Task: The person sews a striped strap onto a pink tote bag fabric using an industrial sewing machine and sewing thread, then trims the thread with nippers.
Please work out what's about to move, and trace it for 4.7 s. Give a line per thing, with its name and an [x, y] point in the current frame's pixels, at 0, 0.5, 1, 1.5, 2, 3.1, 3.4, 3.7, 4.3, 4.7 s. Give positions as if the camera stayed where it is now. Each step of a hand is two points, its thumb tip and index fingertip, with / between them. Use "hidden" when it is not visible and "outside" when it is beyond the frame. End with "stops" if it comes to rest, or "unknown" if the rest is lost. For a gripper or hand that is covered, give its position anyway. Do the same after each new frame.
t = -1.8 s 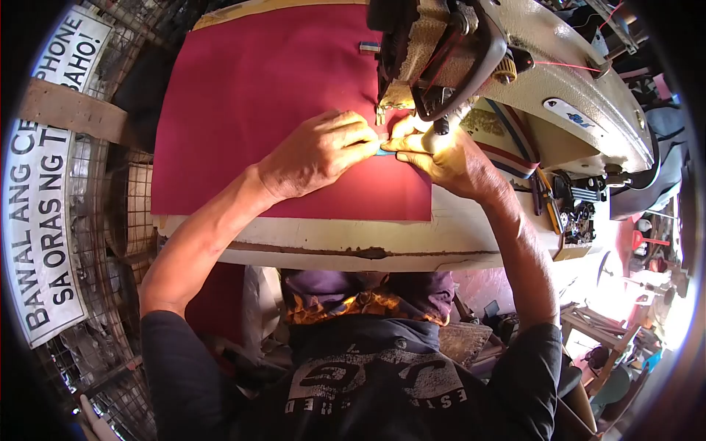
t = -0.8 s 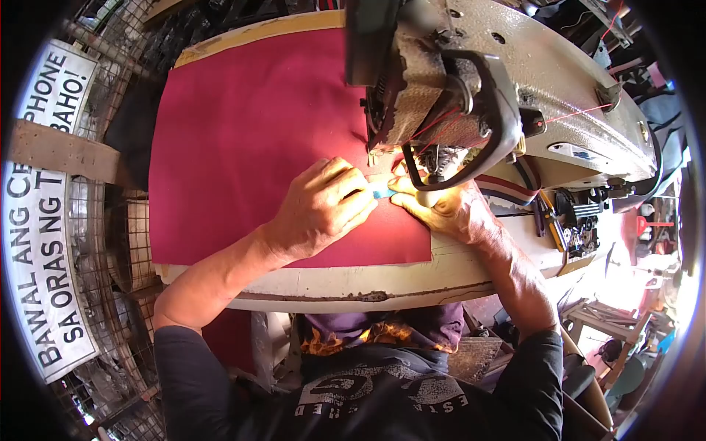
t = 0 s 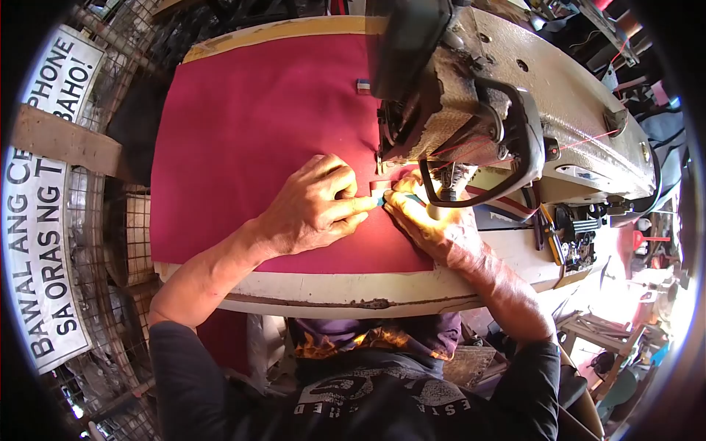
pink tote bag fabric: [276, 149] [270, 151] [276, 150] [278, 153] [278, 152] [274, 151] [277, 149] [275, 152] [265, 158] [240, 182]
red, white and blue striped strap: [505, 207] [498, 209] [491, 196] [502, 209] [503, 208] [502, 206] [503, 207] [504, 207] [509, 215] [508, 213]
left hand: [356, 213]/[370, 202] [353, 205]/[367, 197] [356, 200]/[366, 188] [363, 192]/[371, 179] [360, 190]/[372, 178] [342, 185]/[365, 177] [356, 190]/[366, 178] [365, 191]/[369, 182] [366, 197]/[372, 190] [357, 208]/[360, 194]
right hand: [401, 208]/[395, 198] [404, 207]/[399, 193] [409, 207]/[402, 193] [412, 197]/[411, 197] [415, 197]/[414, 196] [416, 190]/[411, 189] [417, 188]/[410, 186] [415, 195]/[414, 191] [401, 201]/[392, 187] [379, 225]/[376, 196]

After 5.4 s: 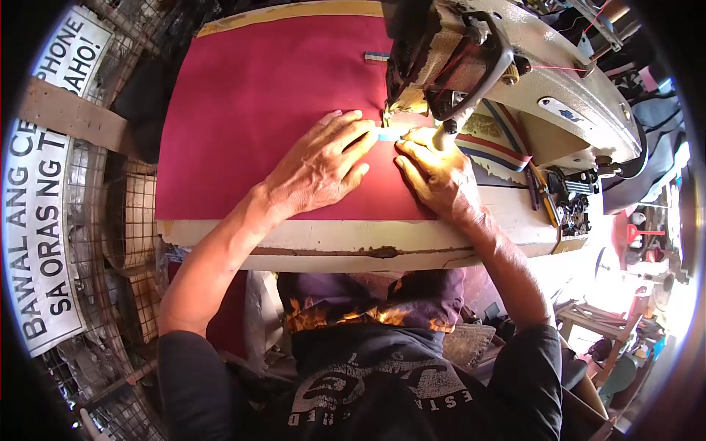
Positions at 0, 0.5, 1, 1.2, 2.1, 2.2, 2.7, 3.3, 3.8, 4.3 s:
red, white and blue striped strap: [502, 154] [509, 151] [509, 159] [509, 160] [510, 163] [512, 162] [520, 150] [514, 152] [505, 152] [511, 156]
left hand: [364, 165]/[373, 134] [371, 181]/[375, 134] stops
right hand: [400, 162]/[402, 145] [408, 147]/[406, 135] [415, 143]/[413, 137] [414, 143]/[415, 136] [412, 145]/[417, 141] [412, 143]/[410, 131] [410, 132]/[410, 120] [417, 137]/[419, 132] [548, 200]/[562, 184] [547, 200]/[561, 184]

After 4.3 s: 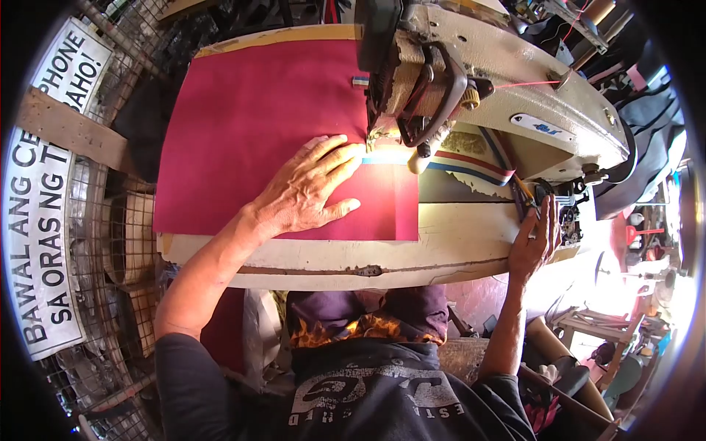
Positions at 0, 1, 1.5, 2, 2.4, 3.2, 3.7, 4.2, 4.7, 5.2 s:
pink tote bag fabric: [276, 135] [278, 126] [275, 124] [277, 125] [278, 125] [315, 230] [325, 207] [323, 208] [327, 203] [323, 200]
red, white and blue striped strap: [491, 173] [483, 155] [483, 153] [476, 152] [480, 155] [297, 46] [306, 46] [312, 42] [315, 43] [311, 35]
left hand: [353, 203]/[358, 158] [355, 189]/[356, 146] [353, 186]/[359, 142] [353, 185]/[359, 141] [354, 185]/[358, 140] [411, 194]/[370, 158] [375, 205]/[361, 156] [360, 205]/[362, 158] [359, 202]/[367, 153] [357, 191]/[363, 145]
right hand: [533, 212]/[547, 196] [387, 182]/[394, 172] [633, 148]/[634, 127] [615, 200]/[617, 189] [625, 122]/[624, 109] [631, 170]/[621, 162] [631, 171]/[621, 161] [395, 197]/[392, 181] [382, 187]/[377, 161] [634, 99]/[632, 88]

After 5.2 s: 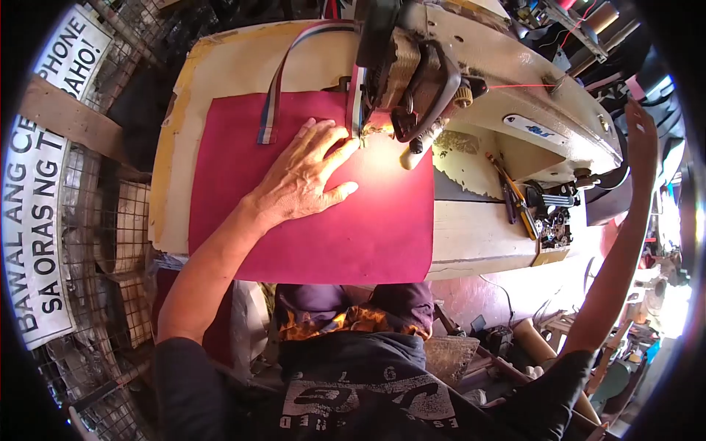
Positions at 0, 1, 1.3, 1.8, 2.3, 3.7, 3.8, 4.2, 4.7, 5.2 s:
pink tote bag fabric: [314, 193] [312, 192] [317, 192] [315, 194] [309, 202] [381, 209] [389, 194] [388, 205] [391, 206] [387, 197]
red, white and blue striped strap: [311, 29] [307, 33] [293, 49] [308, 32] [305, 32] [188, 179] [193, 177] [192, 180] [195, 193] [194, 182]
left hand: [348, 185]/[357, 139] [351, 181]/[352, 130] [352, 180]/[352, 131] [350, 177]/[352, 125] [341, 352]/[355, 337] [446, 302]/[453, 249] [430, 275]/[427, 237] [361, 189]/[361, 154] [378, 205]/[364, 154] [380, 197]/[360, 147]
right hand: [631, 107]/[630, 97] [612, 190]/[616, 182] [631, 141]/[631, 123] [620, 168]/[620, 167] [379, 291]/[385, 275] [455, 207]/[477, 171] [470, 192]/[486, 156] [471, 194]/[490, 159] [475, 207]/[485, 170] [618, 160]/[620, 138]

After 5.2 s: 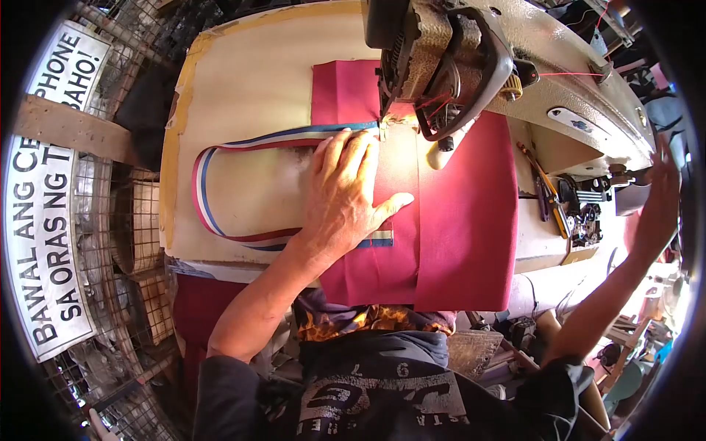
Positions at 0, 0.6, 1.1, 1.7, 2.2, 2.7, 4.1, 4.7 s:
pink tote bag fabric: [410, 193] [413, 191] [411, 191] [413, 189] [396, 153] [396, 144] [395, 131] [394, 133]
red, white and blue striped strap: [200, 187] [200, 182] [200, 185] [208, 160] [350, 304] [405, 298] [422, 298] [420, 296]
left hand: [403, 196]/[378, 140] [386, 176]/[368, 119] [388, 178]/[370, 118] [360, 79]/[355, 54] [291, 126]/[274, 124] [367, 186]/[375, 134] [370, 182]/[371, 131] [368, 176]/[372, 124]
right hand: [655, 161]/[656, 136] [641, 91]/[639, 92] [657, 142]/[660, 126] [524, 288]/[517, 261] [532, 148]/[525, 109] [440, 153]/[448, 125] [654, 94]/[649, 86] [639, 88]/[638, 95]

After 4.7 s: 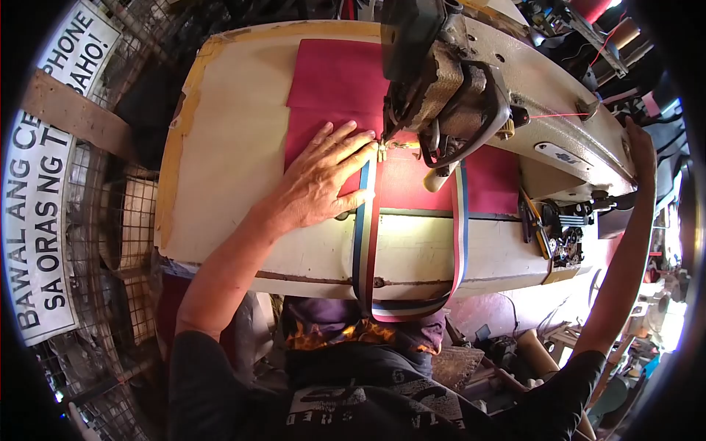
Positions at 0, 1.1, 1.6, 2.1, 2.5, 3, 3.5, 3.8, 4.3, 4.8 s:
pink tote bag fabric: [392, 154] [386, 152] [388, 153] [390, 144] [329, 148] [323, 161] [331, 164] [325, 153] [324, 139] [321, 132]
red, white and blue striped strap: [408, 309] [406, 304] [407, 309] [402, 302] [462, 215] [389, 167] [384, 167] [391, 168] [397, 156] [483, 187]
left hand: [367, 194]/[374, 146] [367, 190]/[374, 144] [368, 190]/[375, 143] [370, 100]/[380, 79] [325, 174]/[291, 130] [365, 206]/[371, 161] [359, 201]/[350, 141] [371, 214]/[376, 168] [366, 202]/[372, 152] [363, 199]/[372, 150]
right hand: [627, 118]/[626, 124] [641, 159]/[638, 136] [631, 192]/[635, 186] [436, 313]/[435, 287] [517, 184]/[516, 151] [423, 204]/[402, 168] [416, 200]/[394, 167] [417, 199]/[395, 166] [431, 198]/[424, 186] [540, 229]/[561, 212]

